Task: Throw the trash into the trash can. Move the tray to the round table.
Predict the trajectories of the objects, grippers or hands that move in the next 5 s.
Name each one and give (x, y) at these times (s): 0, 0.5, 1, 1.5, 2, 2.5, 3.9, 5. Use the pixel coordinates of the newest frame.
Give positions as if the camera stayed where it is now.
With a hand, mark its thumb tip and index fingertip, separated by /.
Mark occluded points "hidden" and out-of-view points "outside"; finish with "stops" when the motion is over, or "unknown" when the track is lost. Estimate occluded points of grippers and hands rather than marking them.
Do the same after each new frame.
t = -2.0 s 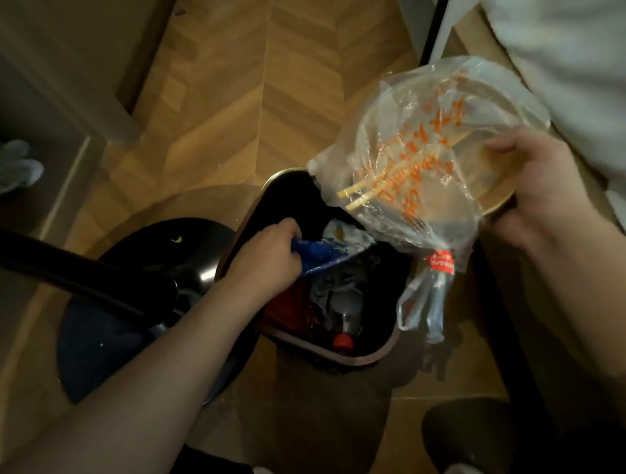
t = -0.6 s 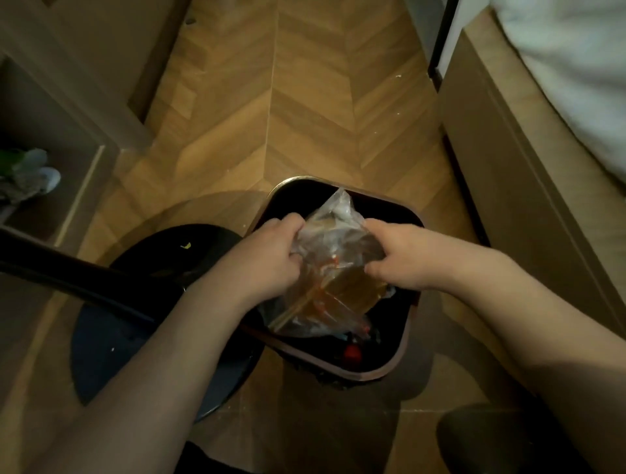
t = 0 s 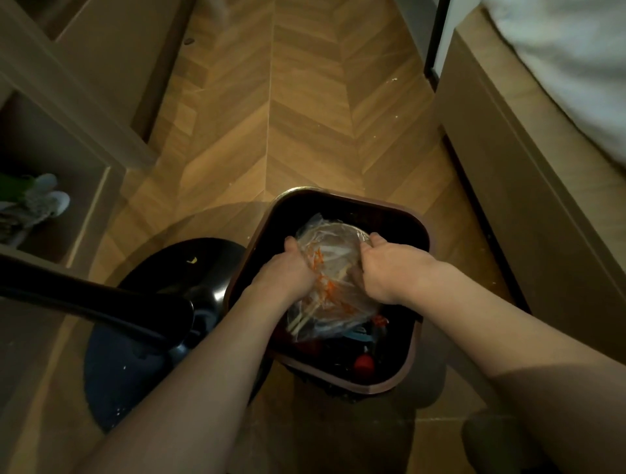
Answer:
left hand: (308, 259)/(287, 231) (306, 238)/(292, 208) unknown
right hand: (356, 263)/(361, 233) (361, 245)/(360, 205) unknown

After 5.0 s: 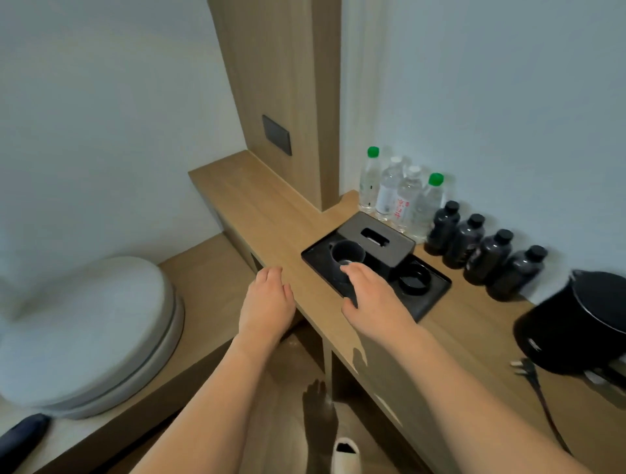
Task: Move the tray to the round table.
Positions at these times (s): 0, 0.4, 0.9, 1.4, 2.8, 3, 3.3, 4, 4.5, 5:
black tray with tissue box, mug and ashtray: (377, 269) (377, 269) (367, 269) (369, 284) (367, 270) (375, 286) (404, 364) outside hidden hidden
left hand: (286, 281)/(278, 263) (280, 229)/(277, 221) (324, 221)/(322, 227) (361, 218)/(339, 238) (369, 197)/(361, 217) (385, 214)/(374, 230) (435, 279)/(419, 290) outside unknown
right hand: (346, 296)/(341, 261) (343, 240)/(346, 219) (422, 261)/(440, 275) (428, 285)/(429, 318) (433, 309)/(426, 319) (440, 339)/(430, 345) outside unknown

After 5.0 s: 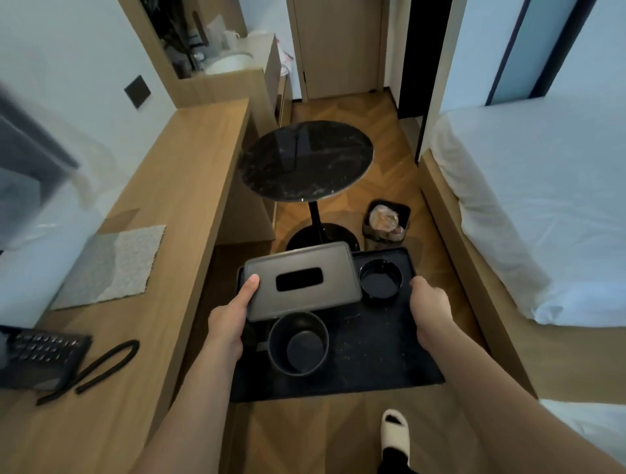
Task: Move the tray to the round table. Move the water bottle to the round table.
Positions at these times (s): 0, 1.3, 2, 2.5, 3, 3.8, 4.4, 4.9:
black tray with tissue box, mug and ashtray: (335, 325) (330, 156) (313, 134) (308, 136) (308, 136) (301, 134) (301, 134) hidden
left hand: (263, 272)/(255, 296) (288, 128)/(280, 160) (278, 110)/(270, 141) (278, 114)/(267, 142) (276, 120)/(266, 140) (257, 114)/(245, 114) (185, 165)/(163, 168) (109, 322)/(73, 347)
right hand: (417, 283)/(413, 289) (370, 137)/(365, 142) (338, 118)/(350, 124) (332, 121)/(344, 128) (331, 124)/(341, 129) (285, 104)/(283, 96) (219, 139)/(201, 125) (147, 249)/(106, 240)

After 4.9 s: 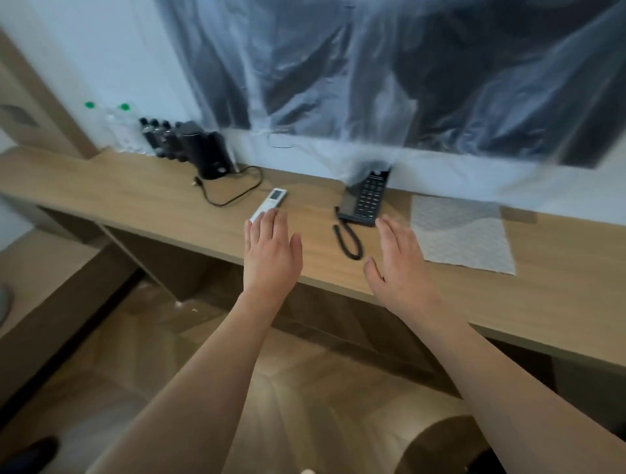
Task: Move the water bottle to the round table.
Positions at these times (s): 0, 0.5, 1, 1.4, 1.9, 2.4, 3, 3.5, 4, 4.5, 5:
left hand: (294, 235)/(281, 217) (125, 223)/(112, 211) (31, 206)/(12, 198) outside outside outside outside outside outside (64, 105)/(73, 101) (96, 111)/(95, 109)
right hand: (368, 254)/(380, 218) (186, 224)/(186, 190) (82, 190)/(74, 160) (29, 182)/(24, 157) outside outside outside outside (12, 114)/(20, 101) (81, 111)/(92, 103) (102, 111)/(109, 107)

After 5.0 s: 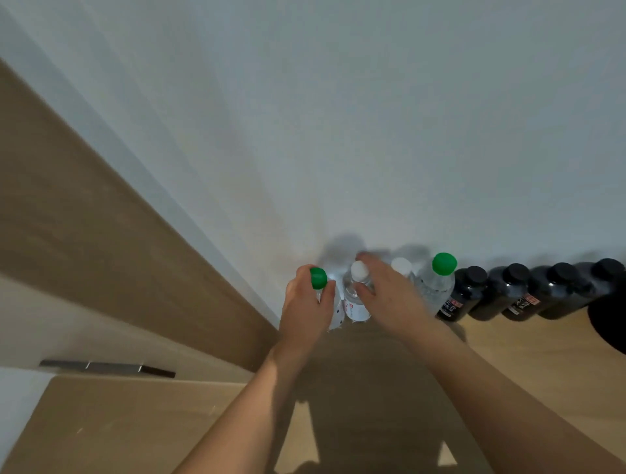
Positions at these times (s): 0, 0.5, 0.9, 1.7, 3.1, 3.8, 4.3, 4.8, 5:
clear water bottle with green cap: (328, 298) (324, 312) (321, 363) hidden hidden hidden hidden hidden hidden
clear water bottle with white cap: (358, 291) (359, 299) (398, 372) hidden hidden hidden hidden hidden hidden
left hand: (330, 281)/(322, 275) (326, 295)/(316, 286) (327, 341)/(316, 326) unknown
right hand: (357, 281)/(355, 259) (354, 292)/(359, 275) (394, 356)/(402, 335) unknown

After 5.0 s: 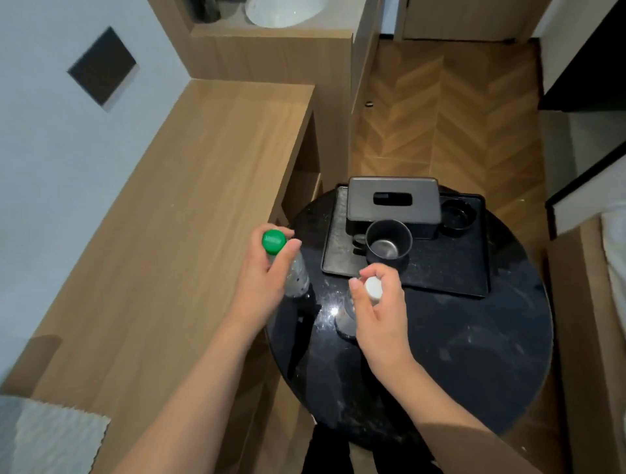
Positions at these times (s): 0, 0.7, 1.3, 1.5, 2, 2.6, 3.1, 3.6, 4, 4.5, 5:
clear water bottle with green cap: (288, 266) (307, 211) (310, 207) (307, 209) (308, 197) (308, 197) (308, 197) (308, 197) (308, 197) hidden hidden
clear water bottle with white cap: (357, 310) (331, 281) (334, 283) (326, 283) (284, 259) (294, 241) (301, 238) (301, 238) (301, 238) hidden hidden
left hand: (297, 238)/(291, 231) (316, 180)/(306, 178) (320, 183)/(311, 180) (309, 198)/(299, 181) (293, 289)/(287, 262) (300, 261)/(296, 244) (276, 256)/(264, 238) (169, 324)/(149, 305) outside unknown
right hand: (355, 279)/(358, 271) (314, 272)/(322, 266) (323, 270)/(344, 262) (311, 271)/(333, 260) (267, 237)/(285, 225) (279, 228)/(293, 211) (292, 237)/(301, 203) (213, 310)/(198, 265) outside outside unknown

